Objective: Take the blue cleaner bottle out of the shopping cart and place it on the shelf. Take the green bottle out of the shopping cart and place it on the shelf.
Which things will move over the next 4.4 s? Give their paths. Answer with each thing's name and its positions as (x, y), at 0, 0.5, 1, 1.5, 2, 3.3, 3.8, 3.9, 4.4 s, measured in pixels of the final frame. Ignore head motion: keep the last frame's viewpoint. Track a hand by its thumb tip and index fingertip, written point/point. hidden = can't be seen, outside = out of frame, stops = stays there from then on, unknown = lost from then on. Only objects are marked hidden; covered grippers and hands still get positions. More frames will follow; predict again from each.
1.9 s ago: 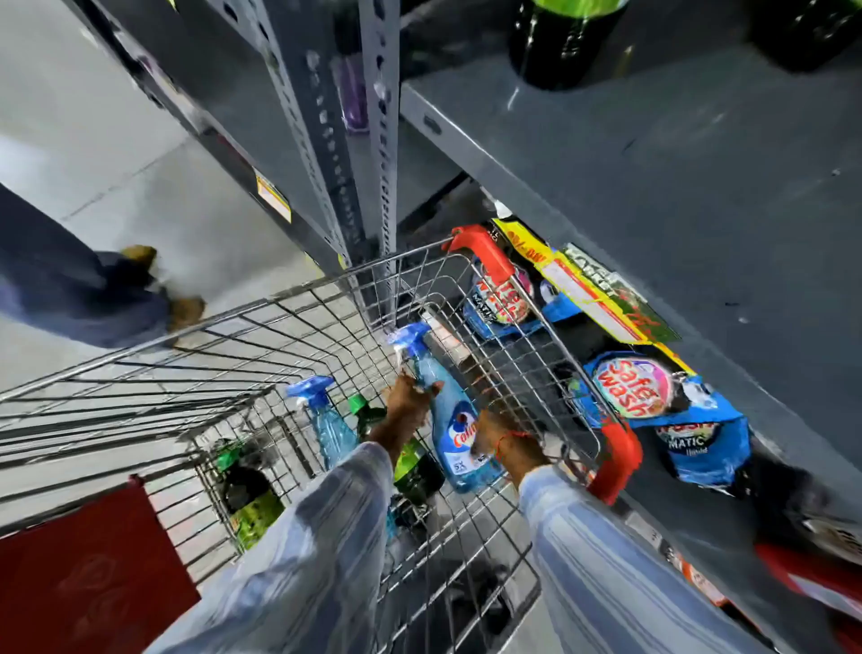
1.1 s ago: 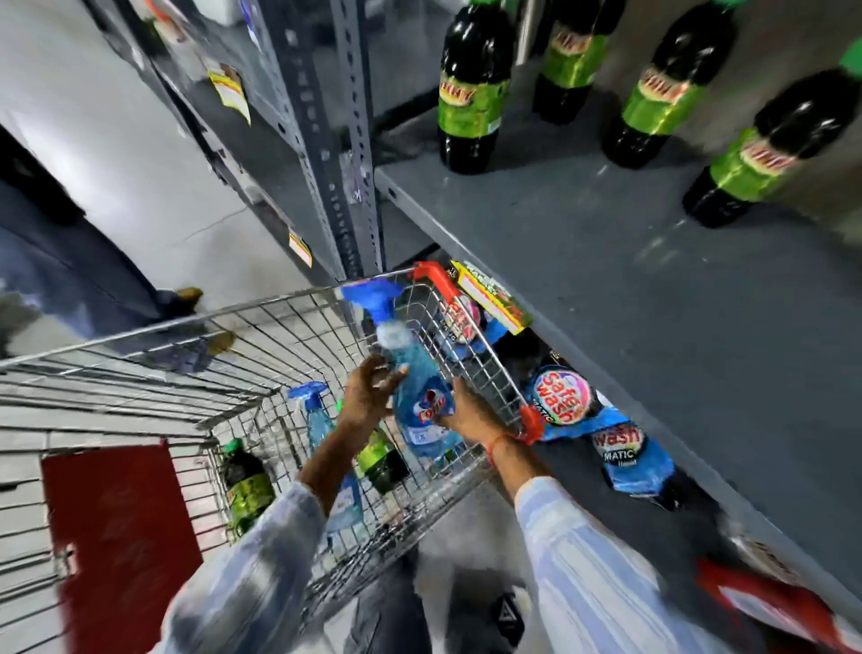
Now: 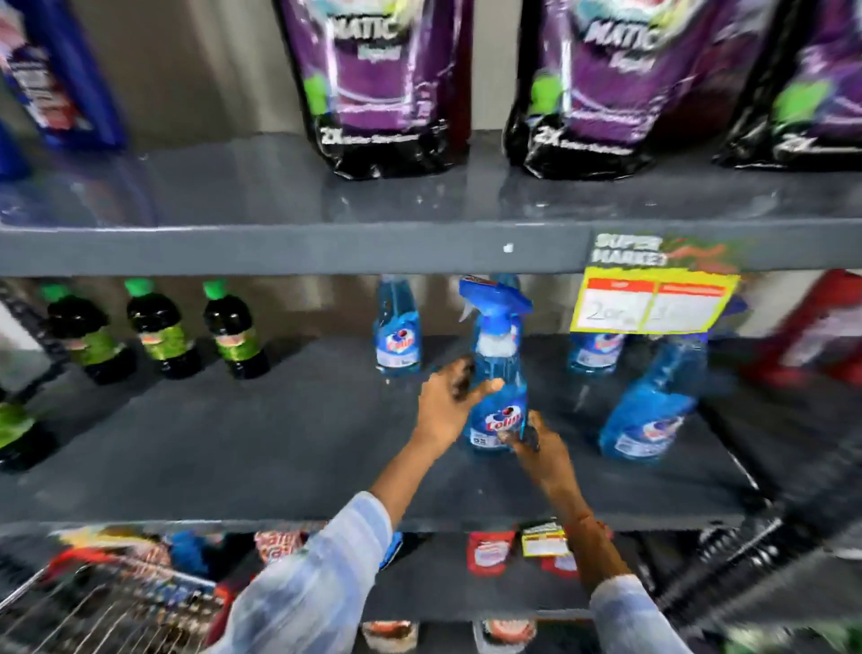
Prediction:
blue Colin spray bottle: (497, 382) (523, 363) stops
blue Colin spray bottle: outside outside outside outside outside outside outside outside (222, 408)
left hand: (504, 382)/(486, 374) (536, 353)/(513, 345) (478, 367)/(456, 340) (177, 502)/(167, 490) outside outside outside outside (244, 406)/(244, 402)
right hand: (503, 433)/(510, 425) (524, 412)/(536, 396) (504, 402)/(539, 378) (216, 493)/(245, 456) outside outside outside outside (263, 475)/(281, 438)

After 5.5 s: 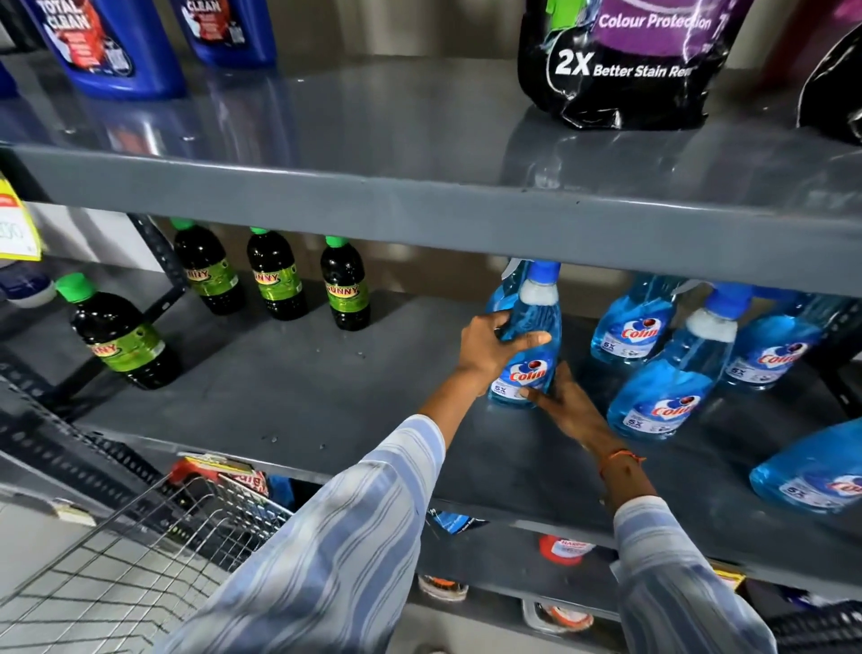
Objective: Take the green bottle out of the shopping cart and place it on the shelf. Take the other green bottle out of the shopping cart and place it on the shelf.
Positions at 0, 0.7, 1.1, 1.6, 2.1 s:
blue Colin spray bottle: (529, 340) (508, 379) hidden hidden hidden
left hand: (553, 339)/(531, 330) (249, 435)/(244, 427) outside outside outside
right hand: (521, 392)/(536, 363) (288, 472)/(308, 433) outside/(87, 642) outside outside

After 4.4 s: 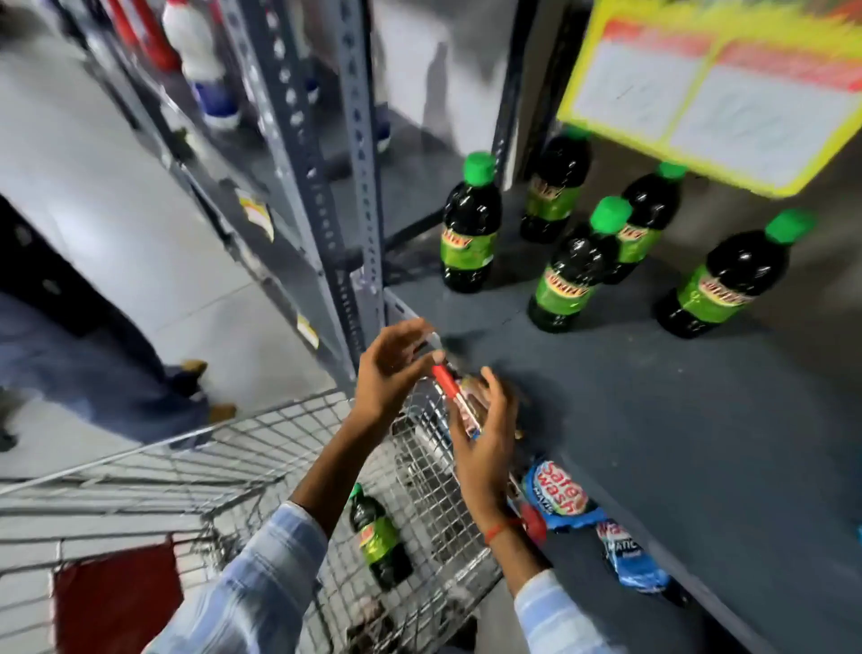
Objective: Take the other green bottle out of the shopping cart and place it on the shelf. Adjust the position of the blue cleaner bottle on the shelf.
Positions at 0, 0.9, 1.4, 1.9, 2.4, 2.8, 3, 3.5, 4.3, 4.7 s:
dark bottle with green cap and label: (379, 539) (365, 534) (377, 489) (585, 372) (687, 347) (702, 362) stops
left hand: (440, 361)/(427, 331) (351, 512)/(351, 511) (366, 468)/(360, 450) (590, 374)/(581, 323) (682, 351)/(682, 297) (658, 396)/(616, 385) (736, 470)/(704, 481) outside outside outside
right hand: (452, 403)/(486, 372) (369, 574)/(382, 552) (387, 549)/(400, 494) (550, 445)/(579, 388) (619, 388)/(655, 351) (659, 408)/(696, 367) (749, 462)/(765, 426) outside outside outside

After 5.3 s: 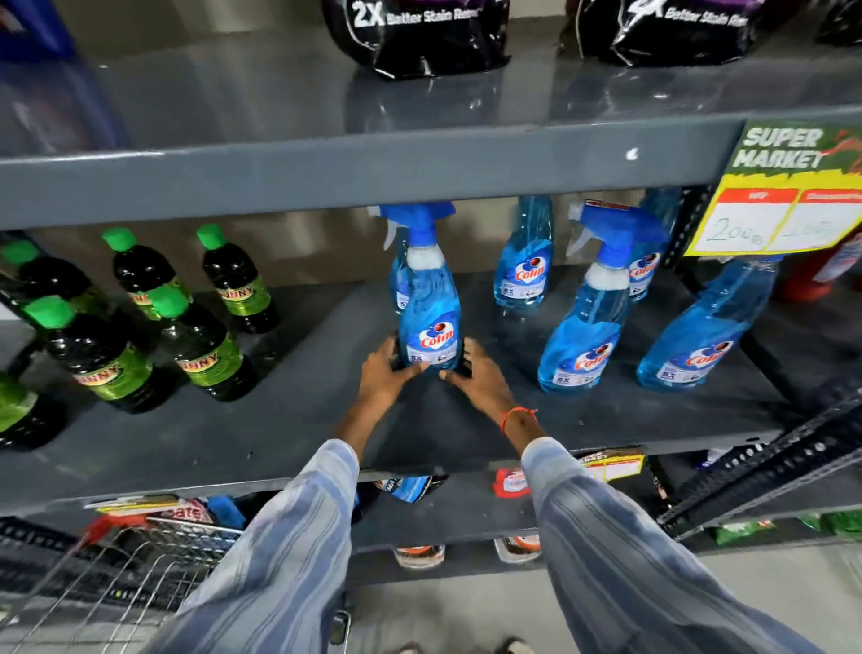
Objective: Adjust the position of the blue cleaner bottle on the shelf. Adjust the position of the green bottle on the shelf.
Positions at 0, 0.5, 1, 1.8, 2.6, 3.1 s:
blue Colin spray bottle: (430, 299) (437, 321) (431, 324) (437, 321) (465, 326) (465, 326)
dark bottle with green cap and label: (199, 347) (199, 347) (199, 347) (199, 347) (220, 348) (202, 370)
left hand: (425, 369)/(407, 346) (423, 394)/(410, 365) (422, 395)/(408, 366) (425, 394)/(409, 366) (245, 408)/(210, 377) (219, 421)/(196, 389)
right hand: (443, 381)/(457, 354) (443, 401)/(462, 373) (441, 401)/(458, 372) (441, 401)/(459, 374) (259, 398)/(272, 360) (228, 420)/(246, 392)

